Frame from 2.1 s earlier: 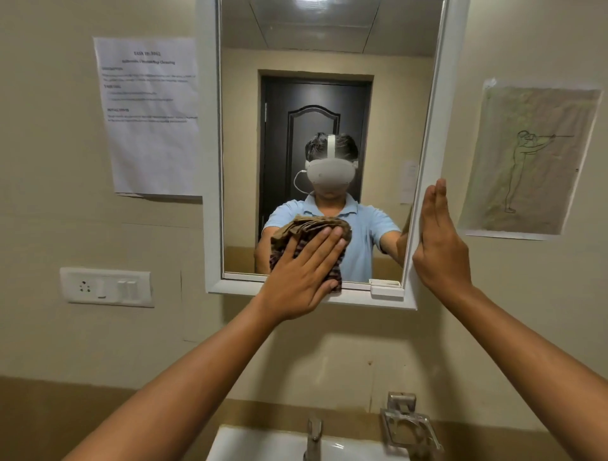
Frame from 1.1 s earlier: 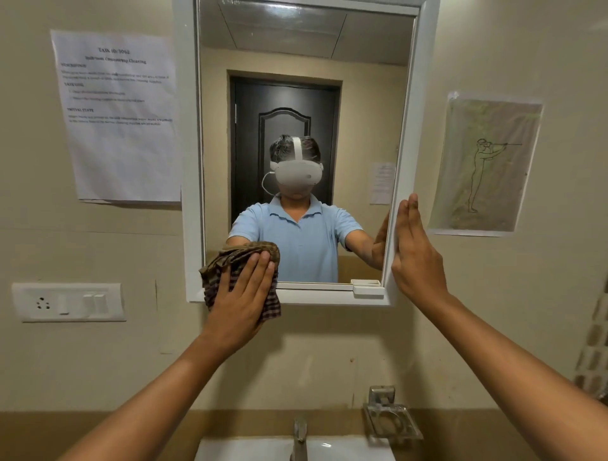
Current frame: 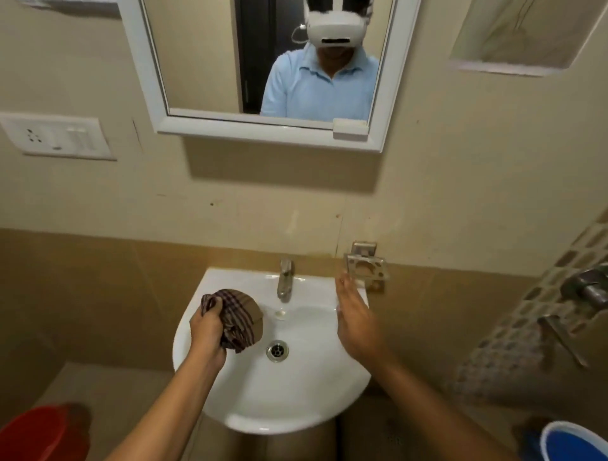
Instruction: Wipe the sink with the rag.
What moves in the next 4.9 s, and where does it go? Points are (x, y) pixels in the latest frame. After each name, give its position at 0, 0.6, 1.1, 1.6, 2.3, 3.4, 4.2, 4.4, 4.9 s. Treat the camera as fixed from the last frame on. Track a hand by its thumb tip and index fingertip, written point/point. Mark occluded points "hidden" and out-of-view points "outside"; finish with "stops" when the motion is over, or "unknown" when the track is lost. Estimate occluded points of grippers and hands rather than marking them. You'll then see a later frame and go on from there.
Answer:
dark brown checked rag: (235, 319) (207, 317) (215, 286) (231, 284) (235, 287) (263, 296) (313, 289) (319, 301) (345, 295)
left hand: (222, 299)/(225, 296) (208, 310)/(213, 304) (215, 300)/(226, 277) (257, 299)/(243, 276) (255, 304)/(248, 279) (287, 307)/(275, 287) (338, 301)/(323, 281) (345, 317)/(332, 292) (371, 306)/(364, 288)
right hand: (342, 303)/(340, 273) (307, 345)/(311, 320) (303, 319)/(311, 300) (322, 304)/(327, 284) (336, 319)/(331, 292) (350, 317)/(334, 289) (355, 313)/(353, 293) (364, 319)/(360, 297) (367, 321)/(365, 319)

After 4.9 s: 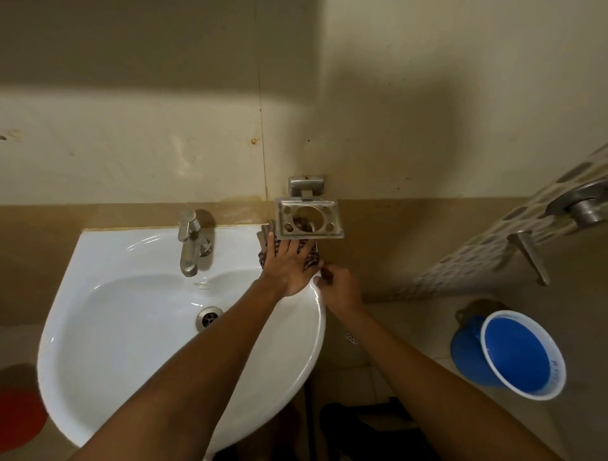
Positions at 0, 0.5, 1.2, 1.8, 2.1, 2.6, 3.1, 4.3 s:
dark brown checked rag: (288, 247) (304, 311) (260, 390) (159, 440) (94, 429) (55, 392) (58, 329) (117, 276)
left hand: (321, 260)/(313, 234) (336, 333)/(315, 291) (284, 420)/(277, 366) outside/(184, 421) outside/(121, 421) (63, 439)/(88, 370) (80, 361)/(87, 308) (119, 311)/(131, 266)
right hand: (316, 278)/(315, 273) (328, 285)/(319, 279) (313, 339)/(321, 310) (264, 411)/(264, 386) (242, 420)/(255, 407) (229, 410)/(251, 385) (239, 375)/(249, 353) (264, 332)/(278, 304)

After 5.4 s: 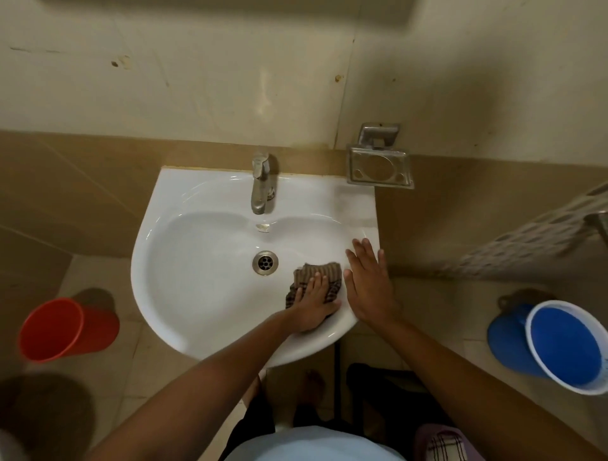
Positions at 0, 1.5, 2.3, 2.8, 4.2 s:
dark brown checked rag: (314, 287) (238, 227) (274, 263) (232, 279) (226, 301)
left hand: (337, 301)/(324, 275) (203, 213)/(215, 218) (291, 273)/(281, 249) (240, 298)/(250, 290) (190, 266)/(222, 275)
right hand: (349, 266)/(349, 250) (351, 269)/(352, 246) (349, 271)/(352, 248) (351, 272)/(352, 247) (220, 287)/(226, 277)

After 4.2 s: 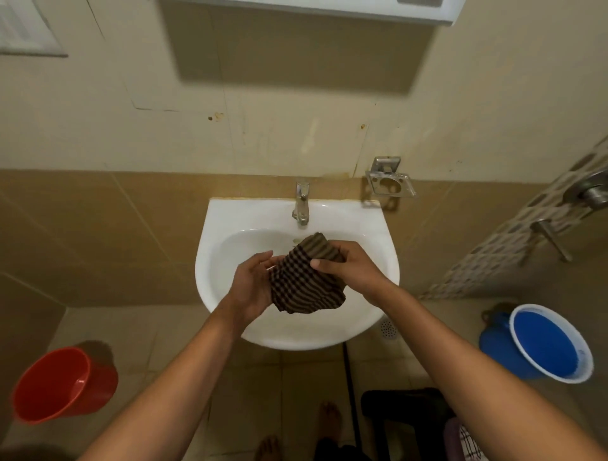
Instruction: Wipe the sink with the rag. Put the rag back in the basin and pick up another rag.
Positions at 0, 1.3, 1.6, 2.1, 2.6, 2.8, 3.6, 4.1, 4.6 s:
dark brown checked rag: (307, 277) (537, 332) (578, 386) outside (565, 454) outside outside outside (503, 459)
cream plaid rag: (471, 445) (471, 445) (471, 445) (471, 445) (474, 444) (475, 444) (480, 443) (485, 451) (494, 414)
left hand: (276, 253)/(293, 264) (520, 282)/(512, 290) (552, 359)/(561, 342) outside (578, 444)/(570, 426) outside/(551, 457) (483, 445)/(472, 429) (484, 448)/(478, 435) (494, 406)/(503, 408)
right hand: (311, 259)/(310, 255) (546, 341)/(538, 327) (602, 387)/(595, 379) outside/(602, 432) (587, 457)/(589, 450) outside outside outside outside

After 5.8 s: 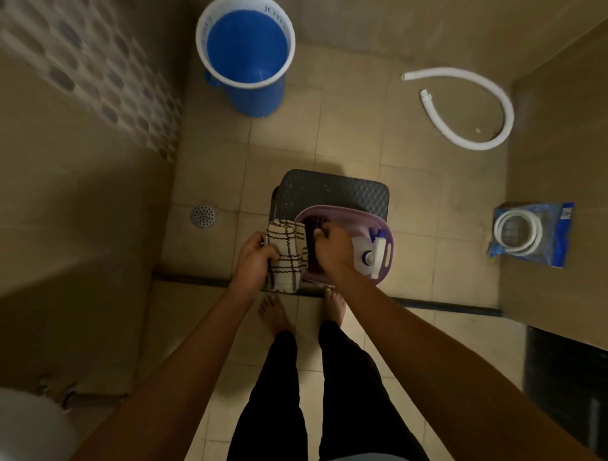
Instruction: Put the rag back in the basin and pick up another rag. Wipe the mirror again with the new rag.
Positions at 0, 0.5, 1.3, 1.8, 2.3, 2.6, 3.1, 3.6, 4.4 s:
dark brown checked rag: (314, 242) hidden hidden outside hidden hidden hidden hidden hidden
cream plaid rag: (286, 255) (311, 241) (152, 384) outside outside hidden hidden hidden hidden
left hand: (275, 256)/(282, 244) (268, 234)/(274, 222) (103, 390)/(120, 354) outside outside unknown
right hand: (320, 228)/(318, 232) (344, 242)/(322, 239) (144, 390)/(136, 335) outside outside unknown

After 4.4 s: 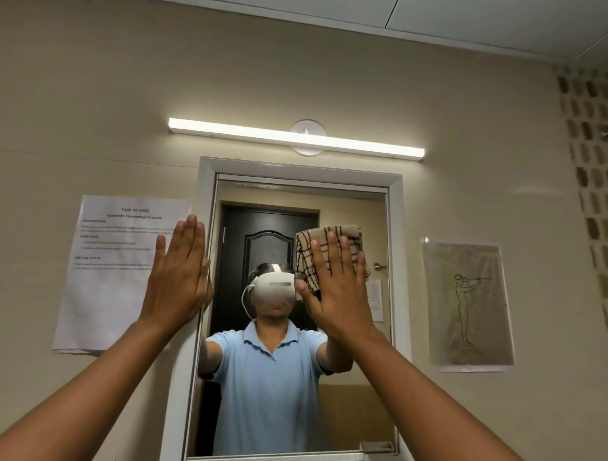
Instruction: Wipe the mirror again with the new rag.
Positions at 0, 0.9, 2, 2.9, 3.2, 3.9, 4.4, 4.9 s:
cream plaid rag: (330, 259) (285, 209) (351, 241) (243, 212) (241, 260) (270, 269) (367, 288) (337, 297)
left hand: (205, 261)/(199, 224) (202, 262)/(198, 224) (203, 262)/(207, 219) (201, 259)/(199, 223) (194, 266)/(192, 229) (190, 281)/(196, 239) (189, 283)/(195, 239) (186, 292)/(193, 246)
right hand: (300, 280)/(319, 240) (248, 218)/(273, 184) (320, 253)/(344, 218) (215, 239)/(225, 196) (217, 297)/(218, 249) (253, 305)/(249, 262) (343, 304)/(358, 265) (308, 304)/(329, 272)

